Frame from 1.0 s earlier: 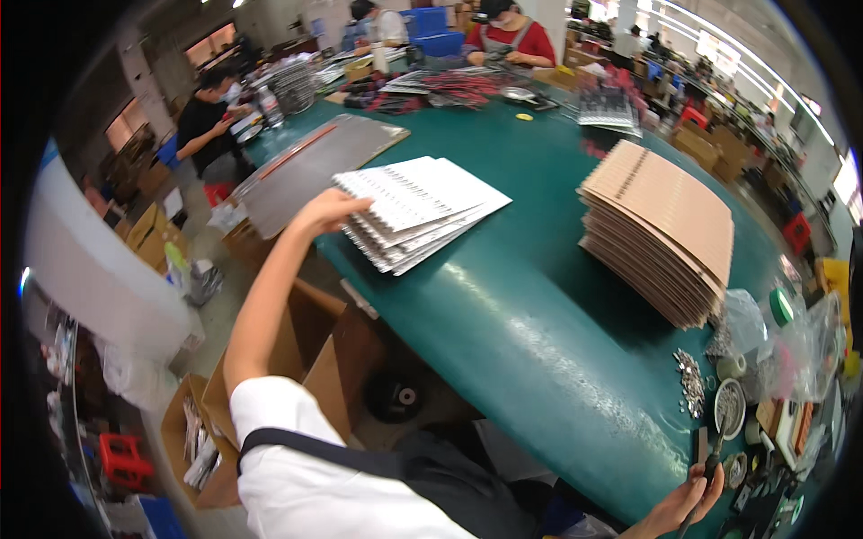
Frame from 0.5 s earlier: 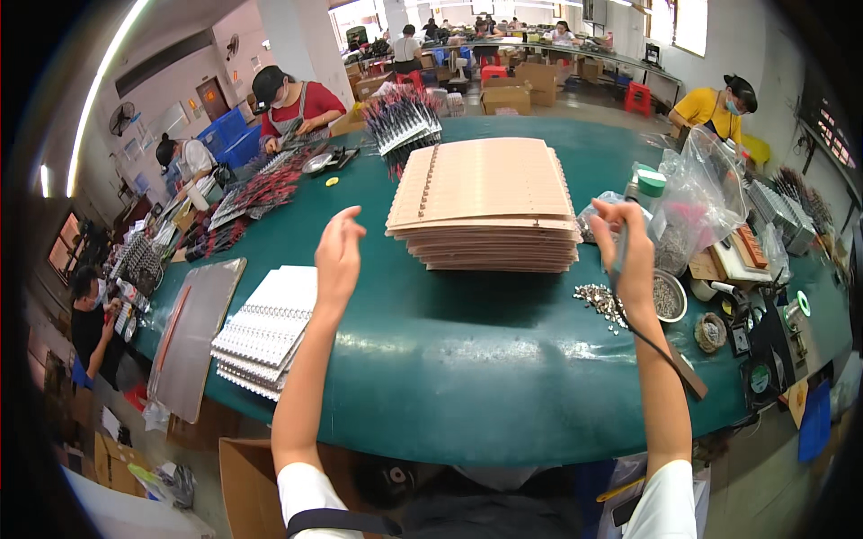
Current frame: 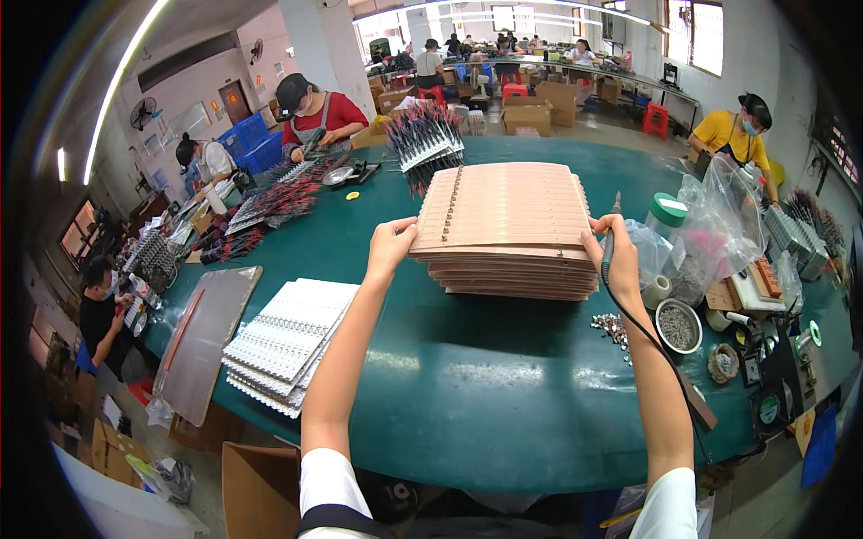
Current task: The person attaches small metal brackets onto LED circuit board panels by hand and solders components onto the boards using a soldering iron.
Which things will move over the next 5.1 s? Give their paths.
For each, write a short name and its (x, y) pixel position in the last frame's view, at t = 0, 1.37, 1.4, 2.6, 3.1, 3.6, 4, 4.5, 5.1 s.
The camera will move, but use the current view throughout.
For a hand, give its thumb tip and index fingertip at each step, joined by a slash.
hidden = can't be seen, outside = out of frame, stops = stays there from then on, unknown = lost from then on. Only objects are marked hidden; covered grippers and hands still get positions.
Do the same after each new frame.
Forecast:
soldering iron: (610, 243) (585, 456) (569, 467) hidden (694, 396) (692, 393) (690, 408) (682, 424) (677, 424)
LED circuit panel with tan back: (503, 209) (412, 448) (418, 449) (560, 434) (560, 434) (568, 432) (547, 443) (568, 442) (568, 438)
left hand: (414, 225)/(413, 217) (335, 478)/(344, 457) (346, 484)/(355, 464) (471, 439)/(473, 428) (465, 436)/(469, 429) (466, 436)/(458, 420) (486, 533)/(485, 514) (502, 478)/(555, 450) (508, 474)/(553, 447)
right hand: (585, 234)/(599, 230) (528, 495)/(562, 474) (506, 513)/(534, 493) (679, 427)/(685, 410) (683, 421)/(685, 407) (670, 435)/(676, 411) (646, 445)/(663, 431) (621, 467)/(644, 450) (609, 466)/(640, 450)

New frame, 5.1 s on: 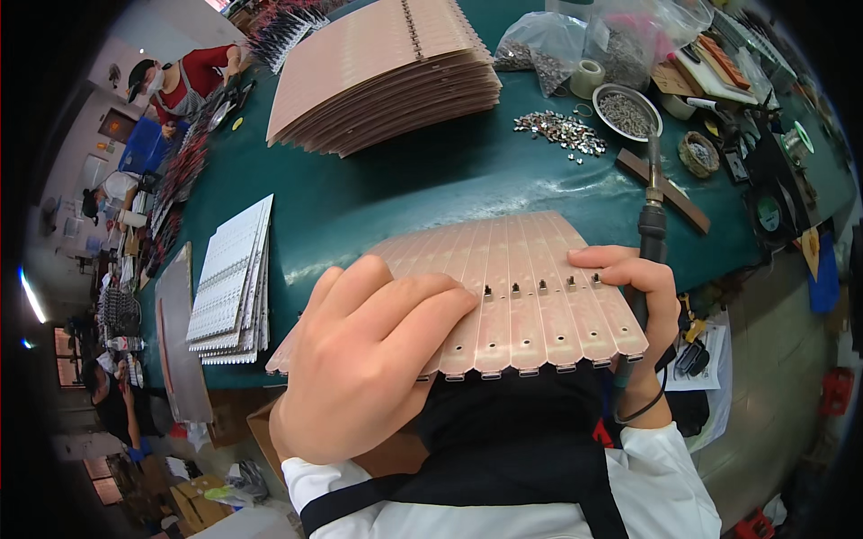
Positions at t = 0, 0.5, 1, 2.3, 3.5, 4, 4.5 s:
soldering iron: (653, 226) (649, 239) (644, 240) (589, 229) (613, 225) (651, 225) (601, 222)
LED circuit panel with tan back: (479, 276) (466, 269) (468, 275) (467, 275) (464, 276) (372, 310) (406, 222)
left hand: (418, 348)/(456, 295) (461, 362)/(508, 300) (463, 365)/(496, 313) (455, 368)/(508, 318) (447, 370)/(495, 325) (290, 363)/(271, 349) (278, 269)/(281, 263)
right hand: (568, 302)/(606, 271) (551, 313)/(589, 285) (551, 314)/(583, 284) (567, 325)/(556, 288) (576, 311)/(582, 284) (571, 261)/(610, 223) (562, 254)/(585, 241)

